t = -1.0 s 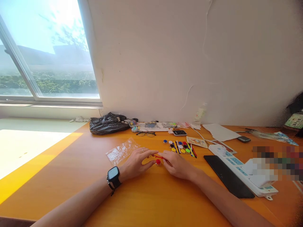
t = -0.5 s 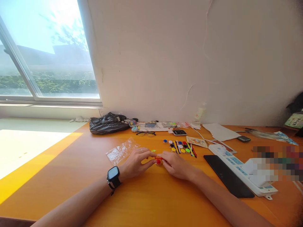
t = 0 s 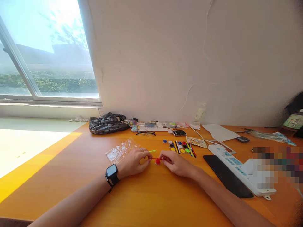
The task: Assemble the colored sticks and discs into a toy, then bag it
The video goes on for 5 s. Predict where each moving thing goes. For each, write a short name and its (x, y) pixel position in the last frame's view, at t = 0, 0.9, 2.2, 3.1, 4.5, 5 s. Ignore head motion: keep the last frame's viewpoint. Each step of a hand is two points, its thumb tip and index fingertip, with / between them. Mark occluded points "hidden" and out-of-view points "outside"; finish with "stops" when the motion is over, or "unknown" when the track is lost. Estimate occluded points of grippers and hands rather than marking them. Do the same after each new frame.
left hand: (149, 159)/(150, 162) (152, 165)/(158, 166) (152, 167)/(157, 167) (158, 173)/(160, 152) (147, 148)/(150, 146) (144, 145)/(146, 147)
right hand: (163, 161)/(161, 163) (166, 163)/(165, 167) (160, 161)/(160, 163) (169, 143)/(173, 160) (166, 148)/(164, 156) (164, 151)/(162, 156)

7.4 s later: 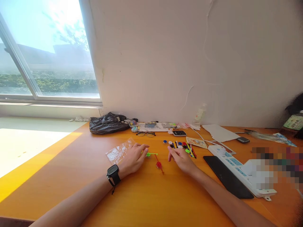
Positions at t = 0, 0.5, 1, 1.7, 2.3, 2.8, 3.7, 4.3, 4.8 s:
left hand: (147, 149)/(150, 150) (148, 149)/(150, 152) (149, 151)/(147, 158) (151, 152)/(150, 157) (152, 153)/(150, 159) (152, 153)/(151, 158) (153, 158)/(149, 156) stops
right hand: (168, 147)/(170, 162) (168, 147)/(170, 162) (164, 155)/(168, 160) (164, 157)/(165, 158) (163, 159)/(166, 161) (162, 161)/(159, 161) (160, 169)/(158, 165) (162, 166)/(157, 163) (162, 165)/(157, 161)

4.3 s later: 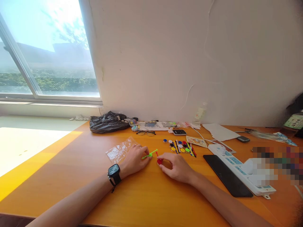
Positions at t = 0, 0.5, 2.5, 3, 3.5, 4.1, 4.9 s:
left hand: (153, 155)/(147, 156) (152, 156)/(148, 156) (146, 147)/(143, 155) (145, 146)/(143, 155) (146, 146)/(142, 155) (146, 146)/(142, 155) (155, 160)/(154, 157)
right hand: (162, 165)/(157, 162) (162, 163)/(157, 160) (163, 154)/(173, 165) (165, 151)/(164, 159) (167, 150)/(167, 156) (173, 142)/(175, 159) (162, 159)/(160, 158)

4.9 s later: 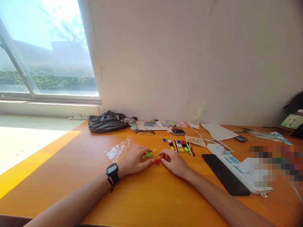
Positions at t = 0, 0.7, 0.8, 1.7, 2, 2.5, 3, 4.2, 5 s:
red plastic stick: (157, 161) (149, 146) (147, 144) stops
red plastic disc: (157, 162) hidden hidden hidden hidden (146, 146) stops
green stick-and-disc spinner: (149, 154) (144, 150) hidden hidden hidden (142, 146) stops
yellow plastic disc: (172, 148) (172, 149) (172, 149) (166, 152) stops
yellow plastic stick: (177, 146) hidden hidden hidden hidden (173, 141) (169, 151) (157, 152) (155, 159)
left hand: (155, 159)/(153, 156) (152, 159)/(154, 154) (152, 158)/(153, 152) (151, 159)/(153, 150) (150, 156)/(154, 149) (158, 180)/(165, 167) unknown
right hand: (161, 158)/(159, 158) (175, 148)/(175, 148) (174, 150)/(174, 149) (177, 144)/(174, 146) (176, 143)/(175, 147) (175, 139)/(174, 142) (171, 148)/(168, 149) (163, 155)/(159, 156) (161, 160)/(157, 162)

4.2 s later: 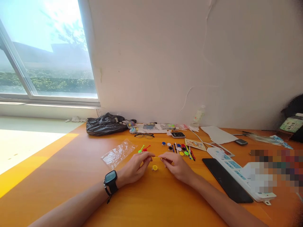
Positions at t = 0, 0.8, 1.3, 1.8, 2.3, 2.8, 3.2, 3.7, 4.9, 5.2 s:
yellow plastic disc: (155, 168) (155, 168) (156, 168) (157, 168) (156, 168) (155, 169) (146, 152) stops
yellow plastic stick: (156, 157) (155, 164) (156, 166) (158, 166) (158, 167) (157, 167) (156, 167) (156, 167) hidden (156, 167)
black plastic disc: (170, 148) (170, 148) (170, 148) (170, 148) (170, 148) (170, 148) (170, 148) (170, 148) (167, 156) (166, 158)
left hand: (151, 160)/(155, 161) (151, 164)/(153, 168) (153, 169)/(154, 171) (155, 170)/(156, 174) (156, 173)/(156, 176) (154, 174)/(154, 174) (150, 162)/(156, 159) (148, 156)/(152, 155) (159, 187)/(169, 177) (156, 175)/(159, 176)
right hand: (162, 160)/(158, 161) (161, 165)/(156, 167) (164, 168)/(159, 170) (164, 169)/(165, 173) (163, 170)/(161, 171) (162, 159)/(162, 164) (165, 153)/(164, 159) (173, 143)/(175, 155) (167, 157)/(165, 159) (166, 160)/(164, 161)

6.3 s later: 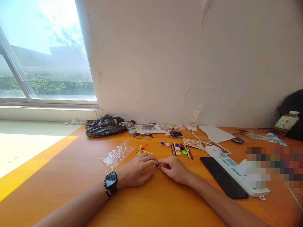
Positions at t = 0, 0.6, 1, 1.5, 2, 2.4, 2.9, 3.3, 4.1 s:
black plastic stick: (175, 149) (174, 148) (173, 147) (169, 146) (161, 153) (158, 163) (155, 166) (154, 167) (152, 169)
left hand: (153, 172)/(161, 166) (154, 173)/(158, 174) (154, 173)/(158, 172) (153, 173)/(154, 169) (156, 172)/(154, 167) (157, 168)/(159, 164) (153, 169)/(157, 168) stops
right hand: (159, 166)/(159, 170) (175, 148)/(173, 149) (175, 150)/(174, 152) (171, 146)/(170, 148) (160, 156)/(162, 156) (157, 164)/(153, 161) (158, 168)/(156, 172) stops

